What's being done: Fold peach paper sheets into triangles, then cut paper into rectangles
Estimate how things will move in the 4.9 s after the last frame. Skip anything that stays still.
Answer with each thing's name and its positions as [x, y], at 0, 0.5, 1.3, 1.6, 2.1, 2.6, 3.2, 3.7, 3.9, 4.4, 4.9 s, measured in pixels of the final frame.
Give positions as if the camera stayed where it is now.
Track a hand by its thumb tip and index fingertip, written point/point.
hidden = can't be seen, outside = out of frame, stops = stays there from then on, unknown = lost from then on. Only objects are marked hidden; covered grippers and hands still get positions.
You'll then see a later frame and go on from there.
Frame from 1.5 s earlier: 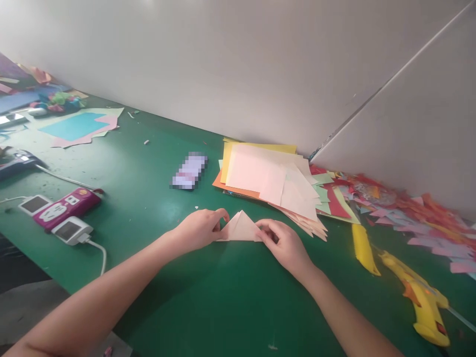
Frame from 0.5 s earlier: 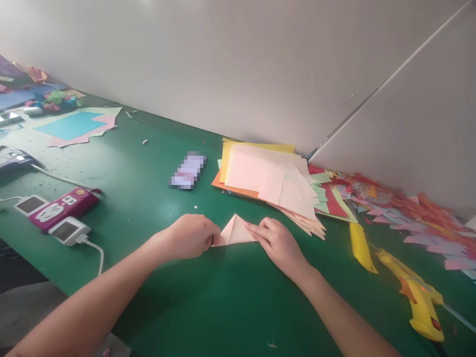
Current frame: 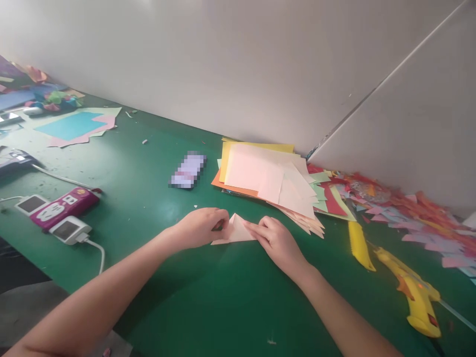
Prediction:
folded peach paper triangle: [237, 231] [239, 232] [243, 229] [241, 232] [242, 235] [242, 239] [241, 239] [241, 240] [240, 240] [243, 237] [238, 237]
left hand: [220, 231]/[218, 233] [220, 237]/[226, 244] [226, 246]/[247, 247] [227, 231]/[233, 225] [230, 236]/[239, 215] [229, 232]/[230, 237] [230, 233]/[228, 241] [226, 233]/[222, 243] [226, 232]/[224, 243] [221, 254]/[227, 255] [212, 269]/[240, 249]
right hand: [254, 230]/[241, 223] [261, 231]/[248, 224] [259, 234]/[257, 239] [260, 235]/[250, 223] [254, 235]/[251, 228] [254, 235]/[252, 240] [252, 243]/[241, 243] [251, 243]/[248, 249] [251, 243]/[248, 249] [250, 246]/[243, 246] [255, 246]/[240, 242]

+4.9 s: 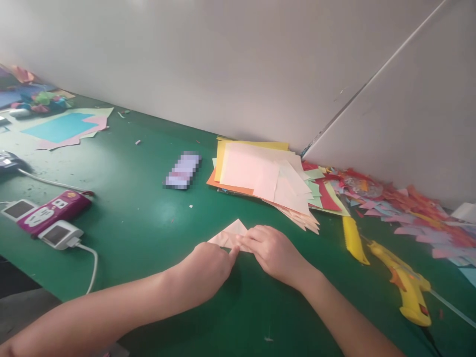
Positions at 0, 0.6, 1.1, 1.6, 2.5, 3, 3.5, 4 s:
folded peach paper triangle: [234, 236] [230, 235] [238, 237] [242, 228] [262, 217] [276, 210] [275, 222] [277, 218]
pile of folded peach paper triangles: [302, 219] [302, 219] [302, 219] [302, 219] [301, 212] [304, 211] [306, 214] [315, 220]
left hand: [208, 269]/[236, 248] [223, 268]/[232, 256] [225, 259]/[226, 259] [229, 234]/[233, 242] [266, 194]/[282, 202] [265, 194]/[279, 196] [264, 202]/[276, 205] [265, 192]/[273, 189]
right hand: [251, 244]/[236, 241] [244, 242]/[222, 233] [262, 242]/[244, 238] [251, 257]/[234, 242] [255, 240]/[258, 223] [261, 233]/[268, 213] [268, 230]/[273, 213] [268, 230]/[274, 215]

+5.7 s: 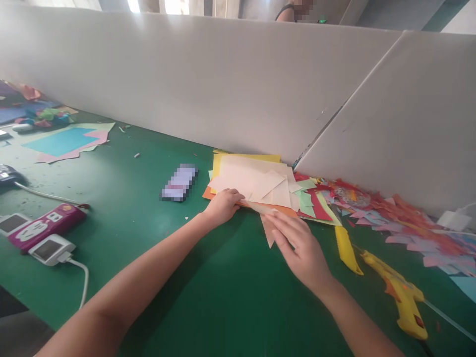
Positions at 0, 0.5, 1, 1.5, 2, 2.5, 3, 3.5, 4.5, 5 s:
bunch of peach paper rectangles: [262, 188] [259, 185] [254, 179] [252, 176] [251, 167] [242, 207] [231, 239] [232, 256] [225, 238] [225, 240]
left hand: [239, 206]/[245, 199] [236, 199]/[234, 190] [239, 203]/[241, 201] [242, 188]/[230, 167] [243, 163]/[237, 162] [221, 188]/[237, 191] [231, 228]/[238, 231] [229, 237]/[248, 236] [228, 221]/[233, 217] [229, 221]/[235, 216]
right hand: [275, 229]/[266, 214] [272, 178]/[289, 167] [266, 173]/[278, 160] [267, 167]/[268, 166] [269, 156]/[270, 159] [245, 189]/[249, 177] [241, 201]/[237, 184] [221, 215]/[211, 201] [273, 196]/[272, 188] [280, 195]/[282, 198]

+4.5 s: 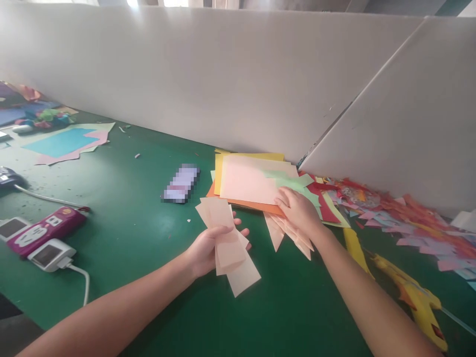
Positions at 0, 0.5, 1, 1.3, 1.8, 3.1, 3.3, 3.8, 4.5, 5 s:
bunch of peach paper rectangles: [230, 245] [229, 247] [228, 240] [222, 232] [229, 238] [248, 231] [247, 229] [231, 222] [243, 228] [245, 236]
left hand: [232, 226]/[237, 221] [234, 226]/[239, 220] [233, 219]/[234, 208] [230, 219]/[231, 208] [250, 248]/[256, 235] [243, 239]/[247, 229] [239, 237]/[244, 233] [230, 223]/[227, 224] [234, 230]/[236, 227] [233, 230]/[235, 230]
right hand: [278, 198]/[276, 189] [285, 197]/[287, 200] [248, 226]/[245, 223] [248, 230]/[240, 215] [259, 225]/[247, 215] [246, 240]/[244, 220] [244, 241]/[241, 218] [242, 235]/[239, 236] [247, 235]/[235, 228] [247, 235]/[235, 229]

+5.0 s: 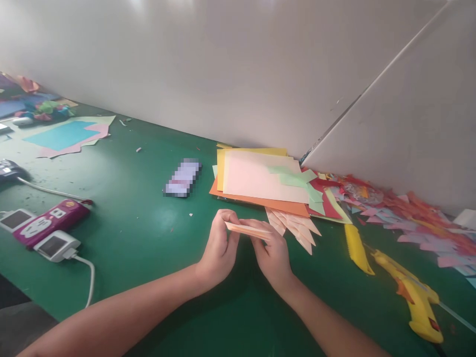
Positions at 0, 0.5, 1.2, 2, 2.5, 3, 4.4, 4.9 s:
bunch of peach paper rectangles: [248, 230] [243, 218] [234, 243] [230, 243] [226, 235] stops
left hand: [236, 224]/[238, 224] [238, 222]/[237, 219] [238, 216]/[245, 215] [228, 204]/[225, 198] [220, 200]/[218, 199] [222, 202]/[218, 198] [218, 200]/[221, 199] [224, 207]/[218, 196]
right hand: [250, 230]/[237, 223] [248, 229]/[238, 229] [241, 236]/[243, 251] [239, 240]/[225, 250] [233, 263]/[243, 244] [225, 272]/[235, 265] [242, 245]/[238, 225] [257, 232]/[244, 223]

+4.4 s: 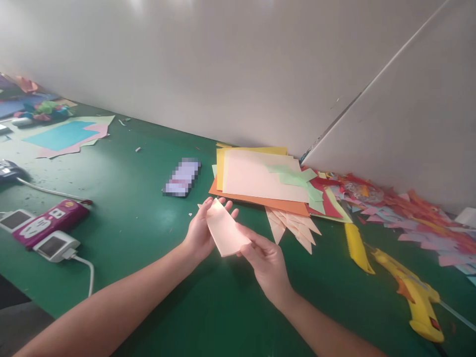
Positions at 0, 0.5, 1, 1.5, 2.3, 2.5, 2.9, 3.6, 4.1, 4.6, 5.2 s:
bunch of peach paper rectangles: [225, 229] [224, 233] [238, 254] [247, 240] [241, 245] [241, 247] [239, 245] [248, 233] [248, 231] [251, 244] [247, 234]
left hand: [217, 199]/[220, 198] [223, 206]/[217, 195] [240, 221]/[244, 207] [240, 223]/[234, 222] [235, 219]/[226, 222] [235, 221]/[226, 222] [234, 219]/[225, 223] [238, 228]/[241, 229] [247, 238]/[243, 231] [251, 247]/[272, 239] [250, 238]/[264, 248]
right hand: [241, 244]/[237, 224] [256, 231]/[243, 222] [244, 233]/[235, 235] [255, 225]/[246, 224] [254, 228]/[246, 220] [254, 229]/[246, 224] [254, 227]/[245, 219] [256, 234]/[245, 225] [257, 228]/[251, 232] [259, 238]/[248, 233] [254, 234]/[241, 231]

